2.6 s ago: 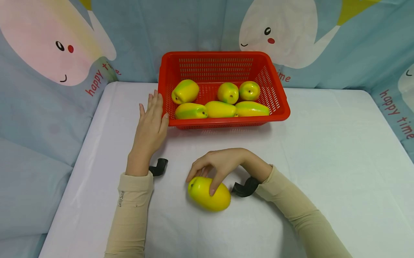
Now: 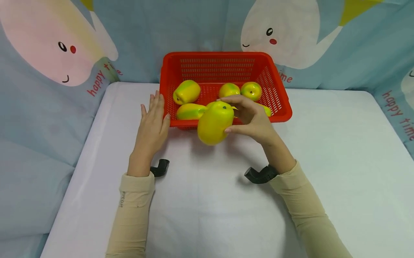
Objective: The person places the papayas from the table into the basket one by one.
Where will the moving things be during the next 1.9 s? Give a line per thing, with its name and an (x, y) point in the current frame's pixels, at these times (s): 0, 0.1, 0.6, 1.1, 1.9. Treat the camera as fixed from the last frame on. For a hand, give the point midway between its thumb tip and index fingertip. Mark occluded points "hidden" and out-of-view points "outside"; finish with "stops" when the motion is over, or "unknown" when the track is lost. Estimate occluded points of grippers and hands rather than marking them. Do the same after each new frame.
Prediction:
yellow-green papaya: (215, 123) (215, 121) (216, 107) (214, 94) hidden
right hand: (220, 114) (221, 112) (221, 100) (217, 86) unknown

